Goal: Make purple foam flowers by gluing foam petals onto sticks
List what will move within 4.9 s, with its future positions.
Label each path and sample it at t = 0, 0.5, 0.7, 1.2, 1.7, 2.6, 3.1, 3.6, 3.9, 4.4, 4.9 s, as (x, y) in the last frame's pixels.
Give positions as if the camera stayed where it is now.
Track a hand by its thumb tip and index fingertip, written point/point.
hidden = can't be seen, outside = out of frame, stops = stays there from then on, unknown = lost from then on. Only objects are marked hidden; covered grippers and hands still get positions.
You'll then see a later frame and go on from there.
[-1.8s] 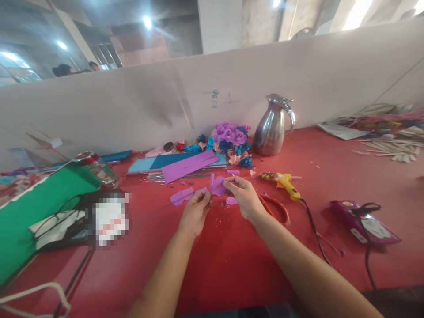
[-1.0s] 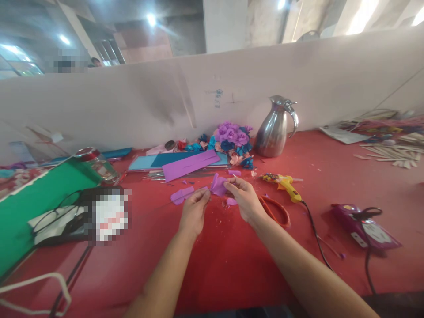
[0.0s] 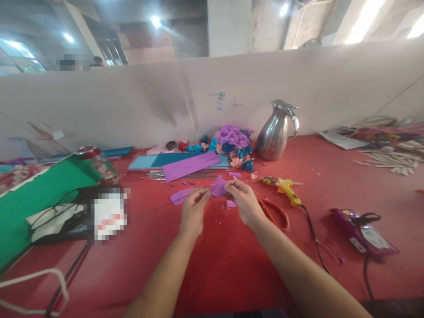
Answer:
left hand: (212, 192)/(210, 191) (213, 193)/(213, 192) (214, 194)/(215, 192) (217, 194)/(217, 194) (220, 199)/(219, 200) (215, 195)/(214, 194) (214, 195)/(212, 194) (211, 191)/(211, 193) (214, 195)/(213, 194) (214, 195)/(214, 196) (214, 193)/(214, 191)
right hand: (223, 185)/(227, 188) (221, 187)/(220, 188) (220, 186)/(221, 190) (223, 187)/(224, 192) (222, 192)/(224, 196) (222, 190)/(222, 194) (221, 190)/(222, 195) (221, 190)/(223, 194) (221, 189)/(224, 195) (219, 190)/(219, 190) (219, 194)/(222, 201)

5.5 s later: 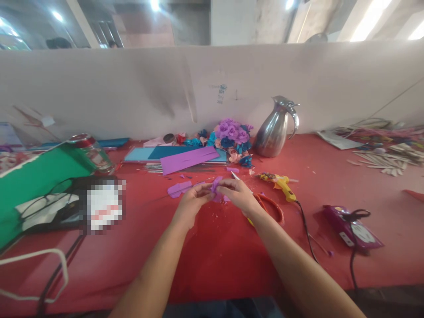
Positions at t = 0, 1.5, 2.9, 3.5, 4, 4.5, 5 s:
purple foam petal on a thin stick: (217, 185) (194, 183) (202, 182) (213, 184) (216, 178) (211, 180) (209, 182)
left hand: (217, 194)/(214, 185) (202, 185)/(196, 185) (210, 191)/(210, 189) (214, 192)/(216, 190) (217, 194)/(217, 192) (210, 187)/(214, 186) (210, 188)/(211, 187)
right hand: (217, 188)/(215, 191) (212, 199)/(206, 201) (206, 196)/(206, 200) (211, 190)/(209, 190) (213, 188)/(209, 191) (209, 190)/(209, 199) (207, 193)/(207, 198)

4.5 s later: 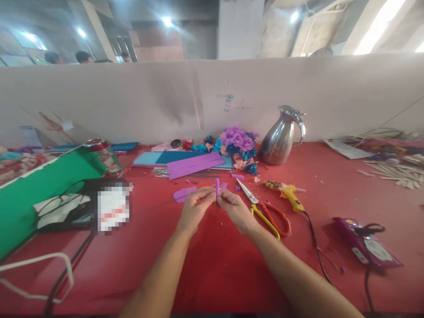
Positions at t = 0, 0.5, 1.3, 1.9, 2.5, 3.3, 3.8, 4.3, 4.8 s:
left hand: (217, 193)/(220, 192) (217, 194)/(218, 193) (213, 192)/(213, 188) (224, 199)/(224, 199) (221, 198)/(224, 201) (224, 197)/(224, 199) (223, 196)/(228, 195) (222, 197)/(226, 197) (222, 196)/(223, 197)
right hand: (215, 196)/(215, 205) (213, 199)/(213, 203) (224, 189)/(224, 197) (222, 196)/(217, 194) (226, 193)/(222, 192) (220, 194)/(219, 191) (223, 193)/(219, 192) (224, 192)/(223, 194) (225, 191)/(223, 193)

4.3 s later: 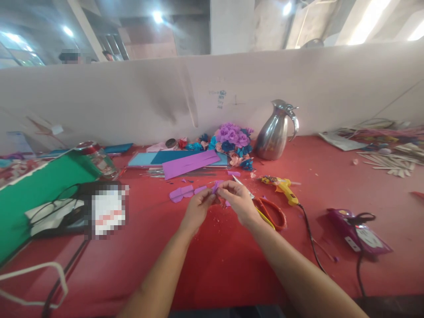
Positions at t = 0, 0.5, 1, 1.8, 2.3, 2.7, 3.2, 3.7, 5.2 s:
purple foam petal on a thin stick: (215, 188) (216, 187) (217, 187) (218, 186) (219, 187) (220, 186) (218, 186) (222, 185) (220, 180)
left hand: (217, 195)/(221, 195) (217, 194)/(218, 195) (217, 193)/(217, 196) (219, 197)/(217, 194) (218, 198)/(217, 199) (218, 198)/(217, 200) (219, 199)/(210, 196) (218, 200)/(217, 203) (222, 200)/(220, 194)

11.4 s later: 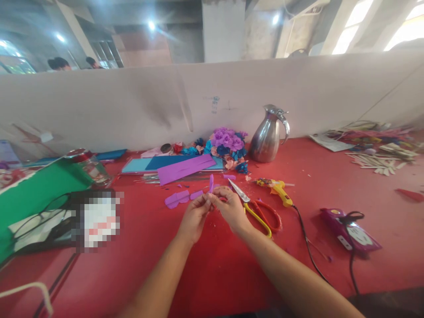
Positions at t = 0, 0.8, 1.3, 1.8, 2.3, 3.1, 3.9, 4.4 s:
purple foam petal on a thin stick: (211, 185) (216, 187) (212, 185) (215, 186) (214, 184) (206, 191) (211, 191) (212, 192)
left hand: (214, 200)/(213, 202) (217, 202)/(213, 204) (215, 201)/(213, 199) (218, 203)/(214, 202) (207, 194)/(209, 193) (207, 194)/(208, 195) (209, 196)/(209, 195) (211, 198)/(209, 197)
right hand: (208, 195)/(209, 198) (211, 194)/(212, 201) (211, 195)/(210, 201) (212, 196)/(212, 202) (212, 191)/(212, 197) (214, 190)/(215, 197) (214, 192)/(216, 191) (216, 193)/(212, 192)

